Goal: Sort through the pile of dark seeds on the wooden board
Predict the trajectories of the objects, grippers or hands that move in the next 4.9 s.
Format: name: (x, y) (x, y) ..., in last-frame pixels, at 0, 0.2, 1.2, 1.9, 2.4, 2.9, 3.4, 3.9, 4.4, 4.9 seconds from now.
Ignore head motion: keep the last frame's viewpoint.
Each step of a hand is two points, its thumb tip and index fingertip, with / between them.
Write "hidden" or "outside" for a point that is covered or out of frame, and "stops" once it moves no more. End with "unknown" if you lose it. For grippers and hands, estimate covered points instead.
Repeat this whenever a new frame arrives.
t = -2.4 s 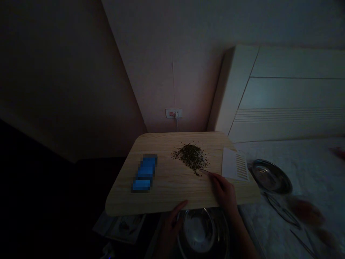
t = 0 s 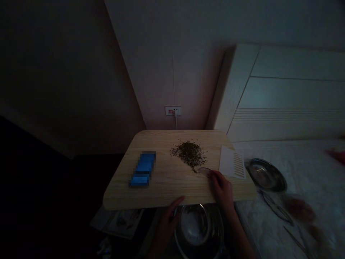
clear plastic protractor: (205, 171) (207, 171) (205, 174) (203, 176) (200, 178) (202, 186) (207, 171) (204, 172) (203, 173) (201, 175)
right hand: (214, 176)/(210, 173) (216, 176)/(212, 173) (215, 176)/(212, 174) (212, 177)/(208, 177) (208, 180)/(205, 179) (208, 187)/(207, 187) (214, 176)/(212, 173) (213, 177)/(210, 174) (212, 178)/(209, 175) (210, 178)/(206, 175)

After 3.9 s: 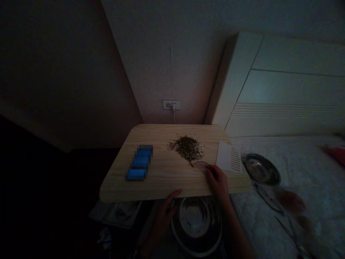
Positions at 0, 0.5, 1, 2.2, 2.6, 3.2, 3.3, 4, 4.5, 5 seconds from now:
clear plastic protractor: (201, 166) (200, 167) (198, 169) (194, 174) (192, 174) (190, 178) (191, 178) (190, 183) (189, 186) (193, 190)
right hand: (209, 171)/(207, 168) (208, 172)/(206, 169) (207, 172)/(203, 169) (203, 176)/(200, 175) (200, 178)/(197, 176) (201, 179)/(197, 179) (201, 180)/(197, 179) (198, 182)/(195, 182) (198, 184)/(195, 184) (200, 184)/(198, 185)

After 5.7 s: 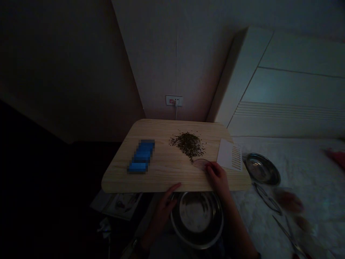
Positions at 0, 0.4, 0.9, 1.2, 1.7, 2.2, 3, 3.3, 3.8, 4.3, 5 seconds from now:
clear plastic protractor: (202, 164) (200, 162) (200, 160) (201, 159) (204, 158) (207, 157) (203, 158) (202, 161) (199, 163) stops
right hand: (209, 167)/(206, 166) (208, 168)/(205, 165) (209, 168)/(206, 162) (209, 167)/(206, 161) (210, 167)/(207, 161) (212, 166)/(213, 157) (211, 166)/(208, 163) (211, 167)/(207, 164) (208, 168)/(205, 165) stops

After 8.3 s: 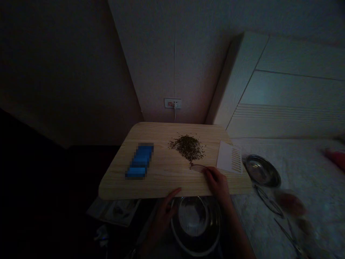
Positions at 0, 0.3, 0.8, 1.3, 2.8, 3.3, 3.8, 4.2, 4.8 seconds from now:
clear plastic protractor: (198, 168) (198, 168) (197, 170) (196, 174) hidden hidden hidden hidden (204, 156)
small shallow steel bowl: (263, 171) (263, 171) (263, 171) (263, 171) hidden (265, 140) (219, 131) stops

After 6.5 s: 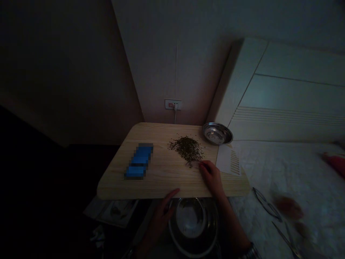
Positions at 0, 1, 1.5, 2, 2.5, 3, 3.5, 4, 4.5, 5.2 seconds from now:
clear plastic protractor: (194, 164) (192, 165) (192, 165) (191, 167) (190, 167) (190, 168) (189, 169) (190, 174) (193, 182) (192, 185)
right hand: (203, 166)/(200, 164) (201, 167)/(198, 166) (200, 168)/(198, 166) (200, 169)/(197, 167) (200, 169)/(198, 168) (199, 169)/(197, 168) (198, 169)/(196, 168) (199, 174)/(197, 173) (202, 183)/(199, 181) (203, 186)/(200, 183)

